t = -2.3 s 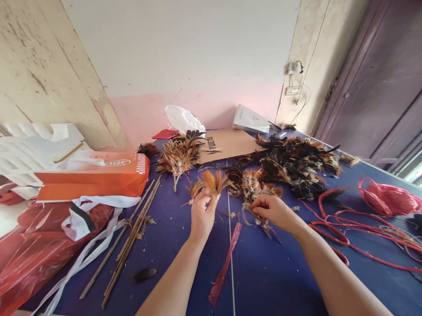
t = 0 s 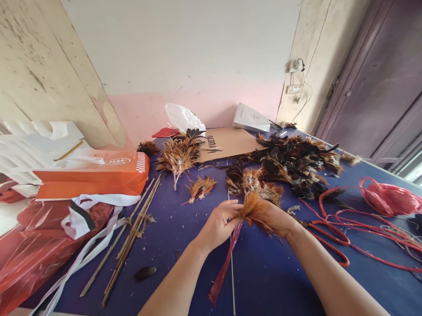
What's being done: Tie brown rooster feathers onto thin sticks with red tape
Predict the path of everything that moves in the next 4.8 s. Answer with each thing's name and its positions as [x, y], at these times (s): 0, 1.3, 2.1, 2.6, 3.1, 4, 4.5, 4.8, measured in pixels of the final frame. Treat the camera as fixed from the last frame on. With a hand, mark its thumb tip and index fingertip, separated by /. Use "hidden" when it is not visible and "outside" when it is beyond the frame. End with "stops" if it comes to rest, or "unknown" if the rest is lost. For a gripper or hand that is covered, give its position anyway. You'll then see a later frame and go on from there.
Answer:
small bunch of brown rooster feathers: [251, 208] [231, 197] [238, 205] [226, 193] [232, 199] [228, 196] [232, 198] [233, 199]
left hand: [248, 219]/[255, 223] [236, 208]/[239, 211] [245, 218]/[244, 225] [231, 204]/[232, 205] [238, 210]/[240, 212] [234, 207]/[236, 206] [237, 209]/[238, 210] [240, 212]/[241, 214]
right hand: [245, 214]/[243, 215] [245, 204]/[249, 210] [247, 199]/[250, 206] [247, 201]/[249, 206] [238, 211]/[242, 213] [240, 208]/[241, 208] stops

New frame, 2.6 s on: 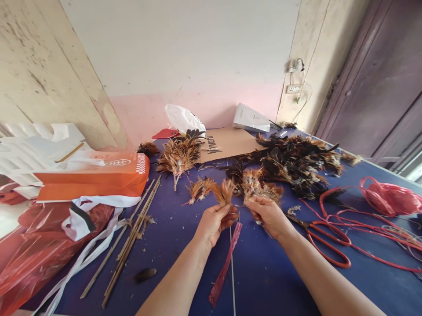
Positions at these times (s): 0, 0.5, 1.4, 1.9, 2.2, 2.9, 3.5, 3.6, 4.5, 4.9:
small bunch of brown rooster feathers: [226, 194] [232, 199] [228, 197] [232, 199] [233, 199] [227, 196] [236, 203] [235, 202] [235, 199] [243, 202]
left hand: [231, 205]/[232, 206] [238, 211]/[240, 213] [234, 208]/[236, 207] [237, 210]/[238, 211] [240, 213]/[241, 215] [233, 207]/[234, 209] [241, 213]/[242, 218] [240, 212]/[241, 217] [242, 212]/[242, 220] [244, 215]/[243, 228]
right hand: [247, 201]/[249, 206] [238, 211]/[242, 213] [240, 209]/[241, 208] [240, 210]/[240, 210] [240, 211]/[240, 210] [241, 211]/[240, 213] [240, 219]/[244, 216] [240, 218]/[242, 214] [239, 214]/[238, 207] [239, 214]/[239, 216]

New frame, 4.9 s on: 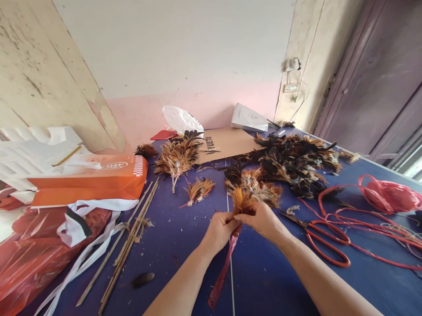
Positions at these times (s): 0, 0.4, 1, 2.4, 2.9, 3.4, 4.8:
small bunch of brown rooster feathers: [241, 204] [244, 202] [242, 208] [234, 204] [236, 203] [215, 195] [229, 203]
left hand: [242, 217]/[242, 229] [243, 218]/[245, 230] [248, 230]/[248, 236] [241, 216]/[244, 220] [244, 219]/[246, 225] [226, 204]/[228, 205] [236, 212]/[239, 214]
right hand: [237, 216]/[238, 217] [241, 212]/[242, 215] [241, 221]/[238, 221] [237, 222]/[243, 217] [244, 211]/[246, 214] [266, 222]/[261, 222] [242, 210]/[237, 210]

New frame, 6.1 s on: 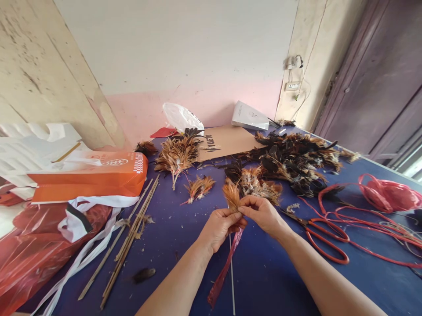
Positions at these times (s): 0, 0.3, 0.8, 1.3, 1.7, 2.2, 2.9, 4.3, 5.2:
small bunch of brown rooster feathers: [232, 197] [229, 195] [215, 191] [220, 193] [223, 194] [223, 194] [224, 194] [241, 176] [229, 194]
left hand: [242, 213]/[245, 216] [238, 210]/[242, 213] [227, 201]/[228, 202] [230, 204]/[232, 206] [233, 205]/[235, 208] [233, 205]/[235, 208] [232, 205]/[235, 208] [253, 186]/[253, 185] [238, 208]/[240, 210]
right hand: [240, 208]/[241, 211] [253, 200]/[253, 201] [282, 200]/[279, 202] [263, 204]/[265, 206] [269, 200]/[266, 201] [274, 190]/[272, 191] [268, 198]/[267, 201] [287, 180]/[283, 181] [255, 199]/[250, 194]

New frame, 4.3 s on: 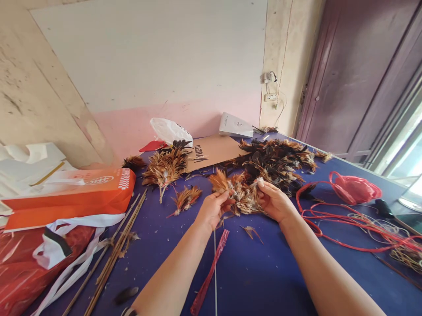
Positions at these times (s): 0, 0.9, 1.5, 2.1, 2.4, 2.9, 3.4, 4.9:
small bunch of brown rooster feathers: [221, 184] [209, 202] [214, 203] [215, 202] [203, 198] [210, 204] [207, 205] [213, 203]
left hand: [232, 192]/[232, 192] [217, 214]/[220, 217] [221, 218]/[225, 221] [221, 217]/[225, 223] [213, 210]/[217, 210] [221, 213]/[224, 212] [218, 212]/[222, 210] [221, 216]/[226, 217]
right hand: [259, 185]/[257, 185] [233, 204]/[231, 201] [228, 215]/[223, 211] [229, 215]/[223, 216] [234, 202]/[234, 203] [224, 208]/[223, 210] [221, 211]/[217, 209] [227, 214]/[223, 215]

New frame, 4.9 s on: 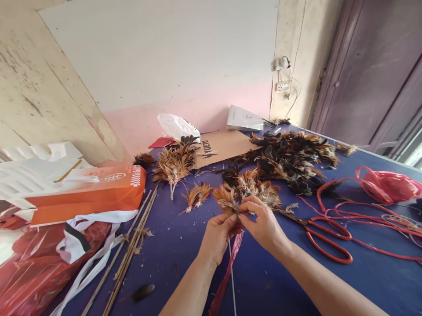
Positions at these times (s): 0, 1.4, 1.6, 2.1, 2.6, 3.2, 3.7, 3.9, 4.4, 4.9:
small bunch of brown rooster feathers: [228, 201] [228, 200] [232, 202] [232, 201] [245, 206] [246, 205] [210, 193] [216, 195] [226, 200] [228, 200]
strip of red plastic tape: [227, 274] [227, 274] [227, 274] [227, 274] [227, 274] [227, 274] [227, 274] [227, 274] [225, 278] [222, 281]
left hand: [237, 215]/[242, 217] [238, 217]/[243, 215] [241, 219]/[248, 223] [242, 221]/[248, 228] [245, 222]/[249, 233] [244, 223]/[249, 229] [216, 205]/[218, 207] [222, 209]/[224, 210] [231, 214]/[234, 215] [232, 215]/[235, 215]
right hand: [243, 213]/[239, 214] [239, 221]/[242, 216] [241, 215]/[244, 218] [240, 220]/[242, 220] [238, 216]/[240, 220] [237, 217]/[240, 220] [253, 203]/[256, 207] [248, 230]/[247, 232] [247, 227]/[245, 230] [245, 232]/[243, 235]

